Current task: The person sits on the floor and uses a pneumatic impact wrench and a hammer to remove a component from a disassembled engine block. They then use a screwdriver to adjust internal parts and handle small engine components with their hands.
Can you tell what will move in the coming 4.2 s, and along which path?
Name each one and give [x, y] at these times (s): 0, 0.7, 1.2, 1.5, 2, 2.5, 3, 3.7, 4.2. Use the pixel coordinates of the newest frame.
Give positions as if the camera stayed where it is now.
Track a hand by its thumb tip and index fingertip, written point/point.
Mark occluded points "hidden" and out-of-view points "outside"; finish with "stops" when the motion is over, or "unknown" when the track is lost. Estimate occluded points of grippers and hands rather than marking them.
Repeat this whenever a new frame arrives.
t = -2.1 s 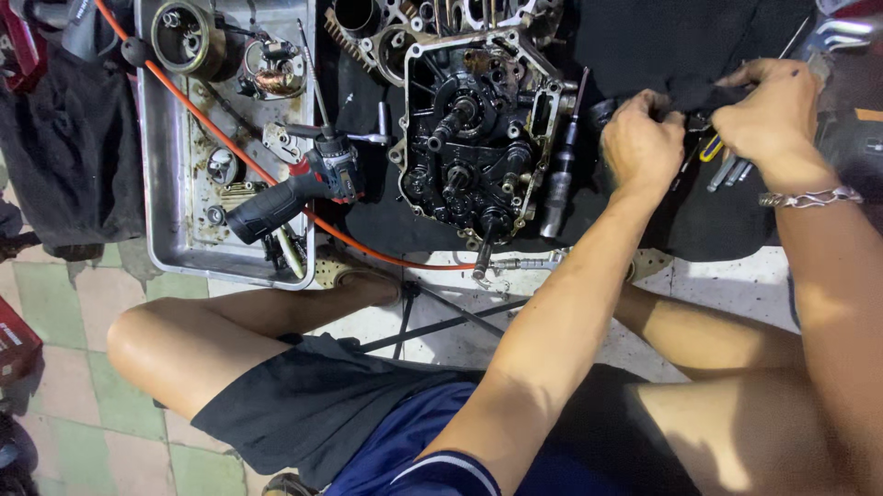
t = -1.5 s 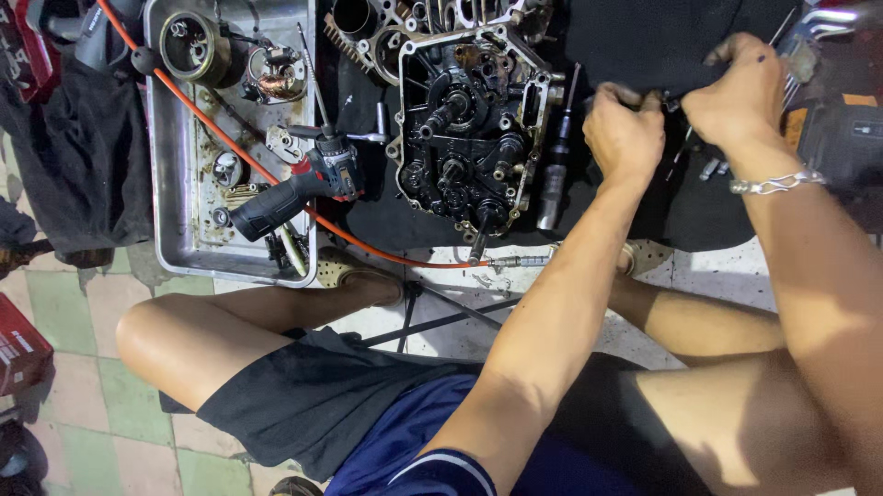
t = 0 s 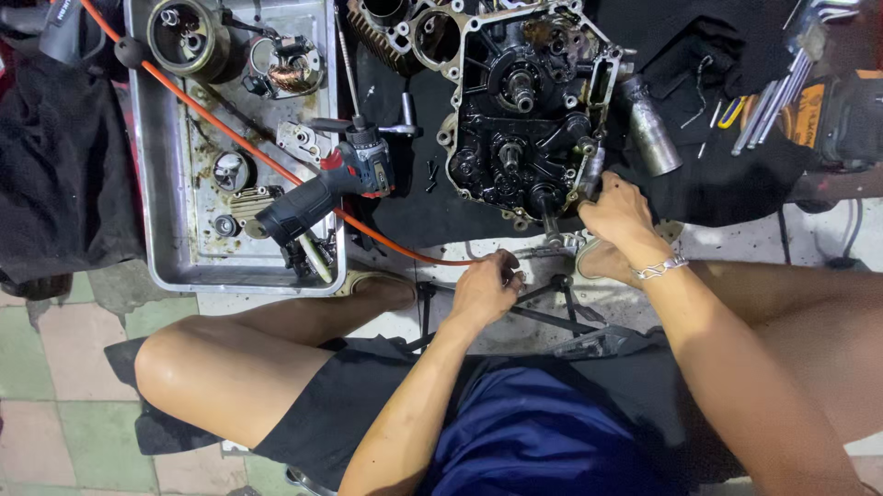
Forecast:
small dark engine part: [508, 266] [508, 272] [510, 268] [507, 294] [377, 313] [186, 313] [48, 354] outside outside
left hand: [518, 278]/[512, 267] [519, 283]/[511, 268] [523, 291]/[512, 266] [503, 290]/[492, 269] [384, 317]/[383, 308] [194, 298]/[201, 294] [40, 331]/[73, 358] outside outside
right hand: [585, 203]/[600, 189] [599, 204]/[623, 202] [623, 238]/[632, 244] [530, 318]/[523, 296] [398, 355]/[414, 329] [164, 314]/[188, 289] [36, 310]/[62, 299] outside outside

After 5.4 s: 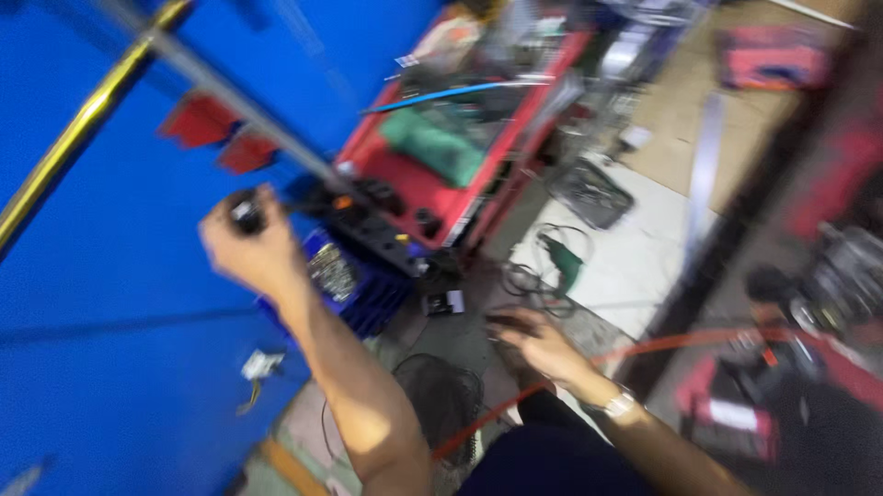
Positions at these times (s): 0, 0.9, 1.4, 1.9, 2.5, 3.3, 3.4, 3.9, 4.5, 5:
long screwdriver: [247, 215] outside outside outside outside outside outside outside outside outside
left hand: [268, 188]/[246, 197] outside outside outside outside outside outside outside outside outside
right hand: [501, 333]/[491, 318] outside outside outside outside outside outside outside outside outside

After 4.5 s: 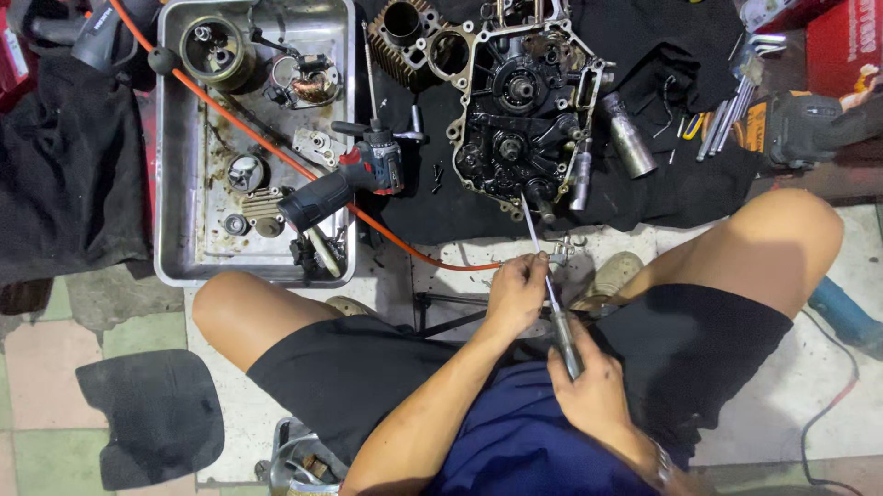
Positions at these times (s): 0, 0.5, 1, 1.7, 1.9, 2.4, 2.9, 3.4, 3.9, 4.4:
long screwdriver: [549, 287] [545, 269] [548, 271] [546, 270] [553, 261] [509, 274] [474, 291] [462, 270] [459, 269] [470, 259]
left hand: [543, 252]/[541, 276] [542, 247]/[538, 257] [465, 177]/[438, 165] [464, 168]/[455, 145] [470, 171]/[457, 149] [516, 321]/[491, 304] [464, 330]/[456, 314] [447, 307]/[441, 299] [446, 302]/[438, 287] [451, 300]/[443, 285]
right hand: [553, 350]/[566, 312] [551, 324]/[565, 298] [548, 314]/[565, 315] [543, 311]/[549, 322] [540, 304]/[548, 314] [515, 344]/[505, 324] [594, 254]/[578, 256] [598, 59]/[602, 29] [612, 26]/[582, 19] [604, 29]/[581, 34]

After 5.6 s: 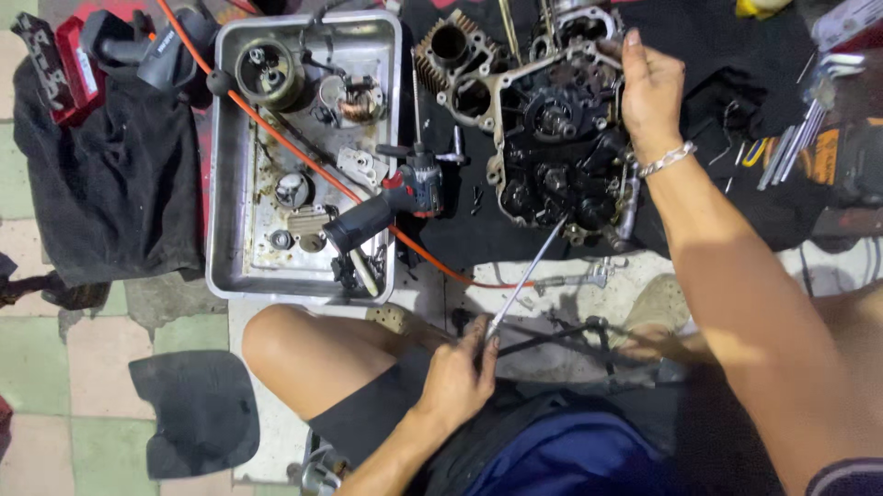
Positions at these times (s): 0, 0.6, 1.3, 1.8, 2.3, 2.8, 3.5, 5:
long screwdriver: [510, 299] [532, 272] [503, 287] [503, 291] [501, 279] [503, 276] [499, 296] [569, 319]
left hand: [492, 341]/[484, 317] [504, 326]/[496, 298] [489, 321]/[478, 310] [485, 333]/[473, 311] [489, 318]/[475, 284] [478, 316]/[474, 312] [479, 337]/[477, 315] [586, 383]/[550, 339]
right hand: [630, 38]/[608, 50] [657, 68]/[637, 86] [657, 49]/[634, 53] [658, 48]/[633, 55] [655, 45]/[632, 52] [654, 46]/[629, 55] [657, 49]/[635, 55] [647, 51]/[627, 56]

